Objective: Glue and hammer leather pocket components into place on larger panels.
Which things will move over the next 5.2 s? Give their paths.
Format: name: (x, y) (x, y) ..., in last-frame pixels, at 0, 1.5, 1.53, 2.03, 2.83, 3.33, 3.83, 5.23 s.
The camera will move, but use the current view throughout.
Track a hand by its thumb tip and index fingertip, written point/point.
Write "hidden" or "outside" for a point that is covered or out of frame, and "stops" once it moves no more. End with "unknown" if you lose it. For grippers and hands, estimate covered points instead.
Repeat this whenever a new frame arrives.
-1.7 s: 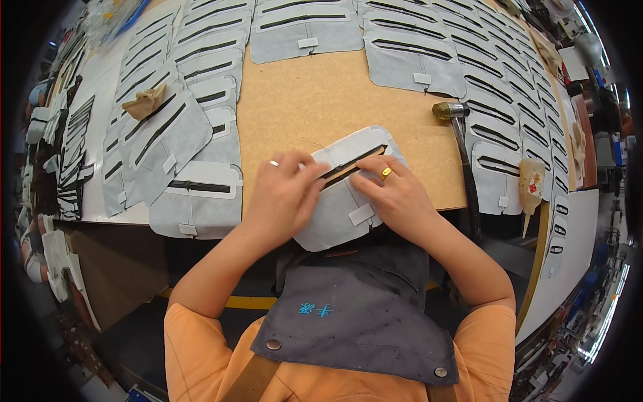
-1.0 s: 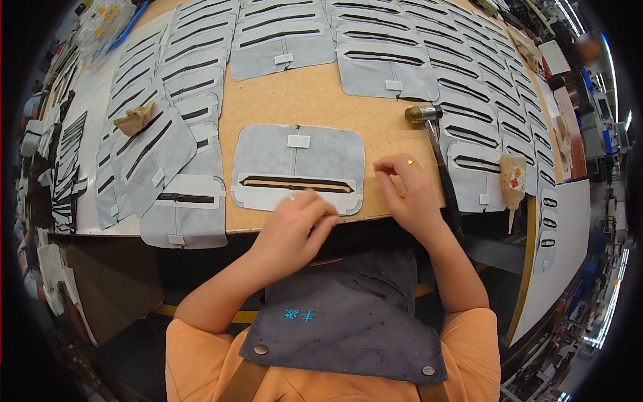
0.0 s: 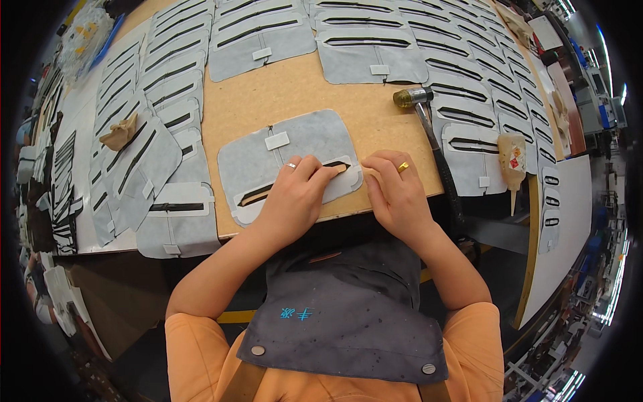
grey leather panel with slot: (288, 166) (293, 163) (295, 164) (294, 166) (295, 165) (295, 163) (297, 161) (297, 155)
left hand: (323, 188)/(336, 176) (306, 198)/(314, 184) (305, 198)/(312, 184) (292, 202)/(298, 192) (289, 212)/(302, 196) (294, 209)/(307, 187) (285, 218)/(292, 195) (308, 215)/(312, 193)
right hand: (364, 183)/(362, 167) (345, 191)/(330, 172) (337, 195)/(324, 176) (327, 195)/(313, 186) (329, 206)/(318, 196) (352, 185)/(342, 169) (322, 203)/(307, 191) (346, 190)/(324, 176)

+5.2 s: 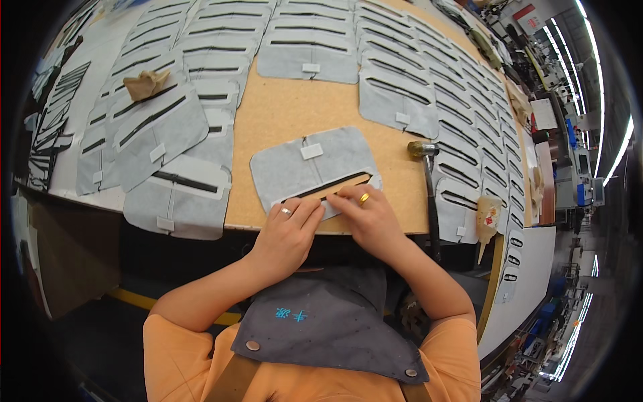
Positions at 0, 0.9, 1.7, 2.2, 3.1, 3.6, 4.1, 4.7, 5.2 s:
mallet with black handle: (430, 191) (396, 205) (367, 210) (361, 198) (412, 198) stops
plastic glue bottle with nozzle: (487, 218) (487, 218) (487, 218) (487, 218) (487, 217) (500, 220) (488, 199) (503, 219) (471, 198)
grey leather panel with slot: (458, 213) (458, 213) (458, 213) (458, 213) (458, 213) (458, 213) (450, 203) (465, 217) (468, 222)
left hand: (310, 228)/(320, 209) (323, 244)/(332, 216) (324, 238)/(331, 210) (322, 239)/(326, 212) (332, 204)/(339, 186) (344, 200)/(352, 181) (416, 174)/(421, 163) (443, 180)/(448, 175) (334, 195)/(336, 181)
right hand: (347, 213)/(333, 196) (392, 222)/(396, 188) (373, 227)/(372, 186) (358, 216)/(358, 175) (489, 215)/(484, 215) (514, 226)/(500, 212) (505, 202)/(492, 189) (517, 227)/(506, 211) (483, 210)/(468, 188)

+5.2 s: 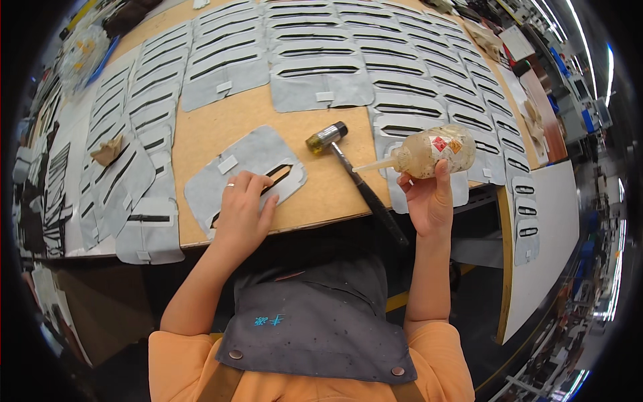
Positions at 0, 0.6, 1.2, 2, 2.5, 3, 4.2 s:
plastic glue bottle with nozzle: (432, 154) (361, 153) (347, 158) (339, 171) (346, 166) (340, 147) (411, 132)
left hand: (272, 195)/(269, 181) (278, 197)/(275, 191) (279, 196)/(276, 193) (277, 197)/(275, 194) (277, 197)/(275, 194) (276, 197)/(279, 188) (275, 194)/(279, 184)
right hand: (446, 163)/(426, 143) (379, 165)/(382, 141) (356, 179)/(379, 142) (338, 203)/(373, 147) (348, 192)/(381, 145) (359, 165)/(378, 128) (419, 146)/(429, 118)

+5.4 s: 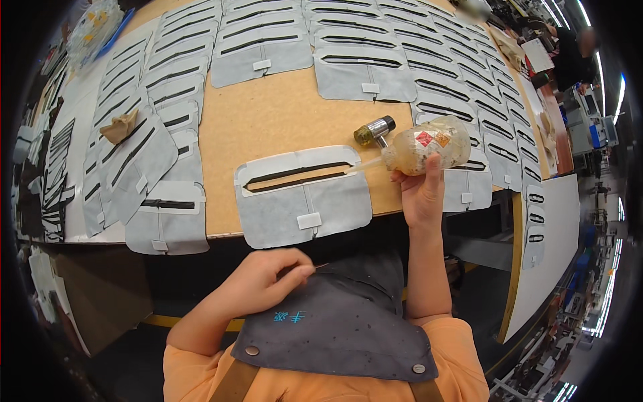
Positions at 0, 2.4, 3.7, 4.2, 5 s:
grey leather panel with slot: (303, 196) hidden (303, 193) (307, 183) (360, 102)
mallet with black handle: (396, 169) (396, 169) (396, 169) (396, 169) (465, 195)
plastic glue bottle with nozzle: (426, 147) (422, 185) (505, 183) (509, 179) (509, 179)
right hand: (442, 155)/(421, 137) (399, 203)/(430, 164) (494, 182)/(516, 167) (447, 175)/(463, 152) (456, 218)/(463, 201)

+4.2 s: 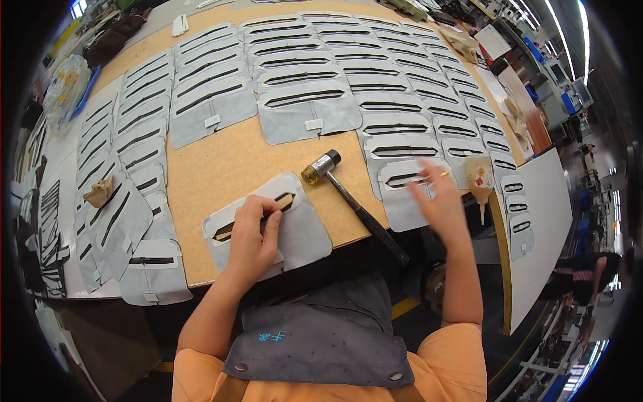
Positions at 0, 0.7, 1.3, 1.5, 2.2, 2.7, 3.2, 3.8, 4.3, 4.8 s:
grey leather panel with slot: (267, 225) (313, 136) stops
mallet with black handle: (351, 201) (429, 209) (377, 205) stops
grey leather panel with slot: (211, 112) (211, 112) (213, 108) (217, 105) (261, 245) (264, 244) (264, 241) (260, 248) (258, 247) (265, 244)
left hand: (278, 214)/(274, 210) (335, 121)/(337, 119) (228, 131)/(231, 123) (228, 123)/(231, 120) (296, 280)/(302, 265) (301, 246)/(302, 223) (299, 246)/(303, 219) (305, 248)/(311, 222) (292, 255)/(296, 238) (249, 254)/(249, 244)
right hand: (410, 190)/(424, 164) (426, 231)/(431, 213) (384, 224)/(384, 201) (359, 237)/(358, 216) (314, 192)/(309, 182) (309, 213)/(303, 184) (327, 226)/(325, 210) (326, 218)/(318, 201) (327, 218)/(320, 198) (317, 218)/(317, 200)

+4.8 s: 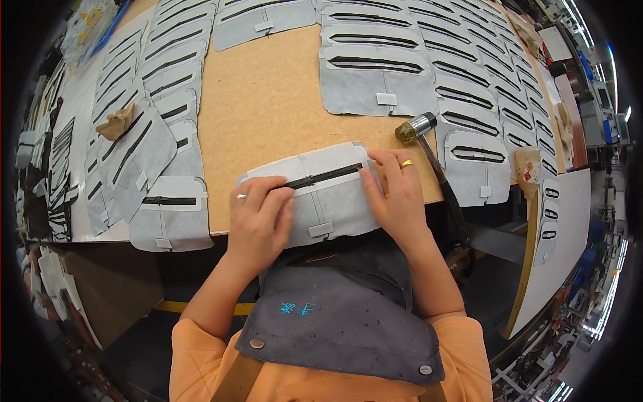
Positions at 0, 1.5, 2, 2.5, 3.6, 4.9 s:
grey leather panel with slot: (313, 196) (311, 195) (312, 197) (311, 197) (314, 192) (304, 186)
left hand: (286, 204)/(289, 192) (246, 192)/(239, 168) (253, 180)/(251, 176) (252, 179)/(250, 177) (320, 201)/(326, 179) (307, 173)/(318, 156)
right hand: (369, 173)/(372, 153) (380, 174)/(376, 159) (279, 214)/(269, 197) (280, 220)/(262, 198) (307, 128)/(310, 114) (348, 165)/(340, 144)

